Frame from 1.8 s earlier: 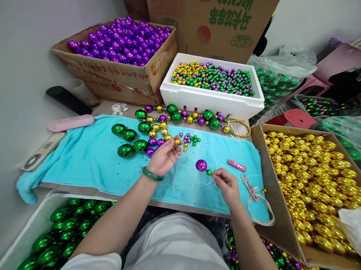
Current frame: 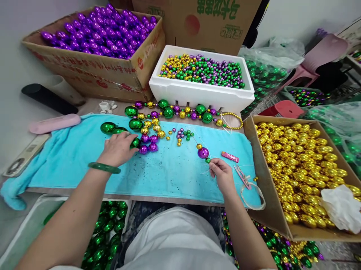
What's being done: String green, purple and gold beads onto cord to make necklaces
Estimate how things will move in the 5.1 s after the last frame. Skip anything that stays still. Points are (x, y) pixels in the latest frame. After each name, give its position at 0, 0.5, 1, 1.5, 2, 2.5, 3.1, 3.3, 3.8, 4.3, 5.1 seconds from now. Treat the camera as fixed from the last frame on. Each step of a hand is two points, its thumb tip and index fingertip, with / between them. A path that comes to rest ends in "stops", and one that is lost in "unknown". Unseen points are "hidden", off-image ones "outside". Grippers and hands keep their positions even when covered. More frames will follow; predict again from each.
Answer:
beading needle with white cord: (209, 161) (208, 162) (200, 168) (200, 168) (200, 167) (202, 168) (200, 163) (202, 162) (168, 154) (156, 153) (143, 141)
small green bead: (208, 160) (207, 161) (197, 167) (197, 168) (198, 167) (201, 168) (202, 164) (204, 162) (209, 161) (215, 159) (215, 159)
medium purple bead: (203, 153) (202, 154) (190, 161) (190, 161) (190, 160) (194, 163) (194, 160) (195, 159) (201, 158) (208, 157) (208, 157)
small gold bead: (199, 146) (198, 148) (184, 155) (183, 156) (183, 154) (188, 159) (187, 157) (188, 156) hidden hidden (203, 156)
large green bead: (134, 143) (131, 129) (152, 136) (154, 138) (170, 147) (172, 153) (173, 153) (175, 153) (178, 159) (183, 158) (191, 157)
left hand: (143, 148)/(141, 139) (139, 137)/(132, 127) (147, 133)/(157, 132) (149, 134)/(158, 133) (166, 145)/(168, 138) (170, 155)/(175, 140) (167, 146)/(173, 140) (168, 146)/(170, 144) (157, 147)/(160, 148) (158, 160)/(159, 152) (157, 148)/(157, 150)
right hand: (210, 162)/(210, 165) (209, 165)/(210, 166) (201, 170)/(202, 172) (202, 170)/(203, 173) (201, 169)/(202, 171) (204, 169)/(204, 171) (204, 165)/(206, 161) (206, 163)/(207, 161) (181, 161)/(176, 156) (168, 160)/(163, 159) (204, 147)/(206, 148)

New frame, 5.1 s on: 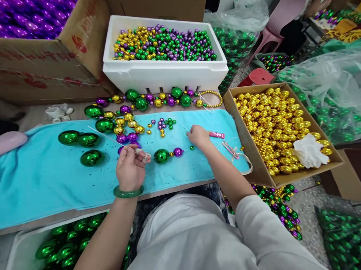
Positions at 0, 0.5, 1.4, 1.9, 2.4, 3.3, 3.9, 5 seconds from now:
beading needle with white cord: (116, 142) (115, 133) (140, 136) (130, 146) (157, 153) (174, 141) (181, 147) (176, 150)
large green bead: (161, 156) (161, 156) (161, 156) (161, 156) (178, 143) (179, 140) stops
small lilac bead: hidden hidden hidden hidden hidden (153, 121) (143, 118) (135, 128)
left hand: (133, 146)/(135, 148) (135, 138)/(138, 140) (144, 137)/(148, 137) (144, 146)/(147, 142) (174, 148)/(170, 141) (152, 125)/(155, 126) (141, 118)/(143, 114) (136, 130)/(132, 119)
right hand: (189, 132)/(191, 132) (220, 122)/(222, 126) (202, 132)/(201, 131) (158, 149)/(152, 150) (133, 174)/(127, 173) (180, 152)/(179, 153) (189, 152)/(186, 154) (185, 155)/(183, 158)

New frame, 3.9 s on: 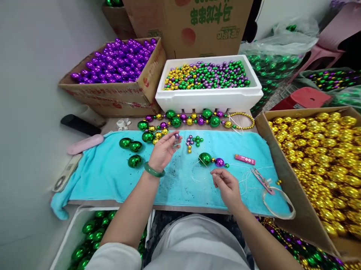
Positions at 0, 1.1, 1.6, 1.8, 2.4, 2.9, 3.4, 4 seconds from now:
beading needle with white cord: (206, 167) (201, 168) (205, 164) (204, 164) (197, 160) (198, 162) stops
small lilac bead: (177, 136) (170, 144) (209, 168) stops
medium gold bead: hidden hidden (171, 143) (170, 143) (170, 138) (171, 140) (179, 147) (182, 152)
left hand: (176, 137)/(178, 132) (171, 146)/(170, 136) (171, 147)/(172, 143) (170, 146)/(169, 140) (167, 135)/(171, 136) (168, 138)/(172, 137) (179, 150)/(180, 140) (182, 159)/(182, 145)

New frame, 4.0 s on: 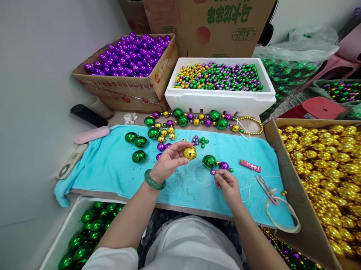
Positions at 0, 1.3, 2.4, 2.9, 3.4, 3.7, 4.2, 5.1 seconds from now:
beading needle with white cord: (205, 166) (204, 167) (212, 172) (213, 177) (219, 172) (216, 174) (210, 173) (207, 176)
medium gold bead: (190, 153) (189, 155) (205, 165) (206, 169) (211, 163) (207, 164) (203, 165) (199, 168)
small green bead: hidden hidden hidden hidden (187, 139) (183, 140) (190, 151) (193, 162)
left hand: (190, 160)/(190, 146) (188, 162)/(191, 148) (198, 167)/(202, 154) (206, 148)/(208, 150) (186, 138)/(189, 135) (181, 138)/(185, 136) (190, 149)/(194, 147) (175, 152)/(175, 144)

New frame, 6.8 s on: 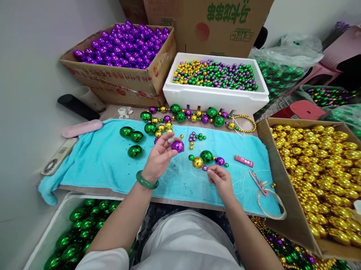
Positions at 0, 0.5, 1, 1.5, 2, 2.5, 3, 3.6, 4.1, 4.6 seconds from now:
beading needle with white cord: (204, 168) (203, 169) (203, 168) (201, 168) (196, 166) (165, 148) (169, 143) (220, 162) (249, 155) (215, 149)
small lilac bead: (205, 168) (204, 169) (204, 168) (201, 167) (199, 168) hidden hidden (193, 159) stops
medium gold bead: (197, 163) (197, 163) (198, 163) (195, 162) (192, 162) hidden hidden (186, 156) stops
small green bead: (191, 157) (191, 157) (191, 158) (189, 157) (186, 157) hidden hidden hidden (181, 153) (181, 153)
medium purple bead: (178, 147) (177, 147) (177, 148) (175, 146) (177, 151) (175, 161) (180, 162) (178, 154) (175, 156) (175, 156)
left hand: (177, 150)/(174, 135) (177, 151)/(174, 136) (177, 151)/(174, 137) (174, 148)/(174, 138) (174, 145)/(176, 143) (158, 136)/(162, 137) (159, 137)/(162, 128) (182, 156)/(184, 146) (170, 148)/(181, 141) (182, 142)/(184, 142)
right hand: (208, 170)/(208, 173) (206, 170)/(207, 173) (206, 170)/(207, 172) (204, 169)/(205, 172) (200, 170)/(201, 166) (192, 163)/(190, 159) (180, 151)/(181, 152) (233, 152)/(226, 155) (240, 177)/(237, 178) (222, 175)/(219, 176)

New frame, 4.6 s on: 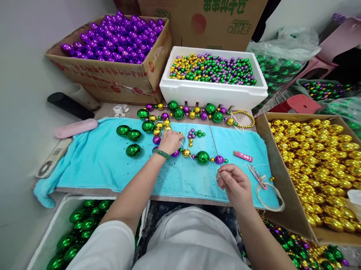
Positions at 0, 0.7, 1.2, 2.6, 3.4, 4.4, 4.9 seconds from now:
beading needle with white cord: (215, 146) (209, 161) (193, 164) (183, 164) (186, 165) (195, 169) (186, 160)
small gold bead: (173, 139) (164, 137) (165, 142) (195, 173) (198, 173) (197, 170) hidden
large green bead: (133, 150) (133, 150) (133, 150) (148, 147) (154, 150) (185, 163) (190, 171)
left hand: (181, 140)/(183, 140) (164, 137)/(163, 134) (164, 141)/(167, 137) (140, 146)/(148, 139) (147, 149)/(156, 140) (179, 156)/(185, 153) (177, 149)/(183, 149)
right hand: (223, 172)/(220, 172) (222, 170)/(219, 170) (203, 175)/(201, 175) (200, 176)/(198, 178) (202, 176)/(201, 178) (199, 171)/(200, 171) (193, 169)/(191, 165)

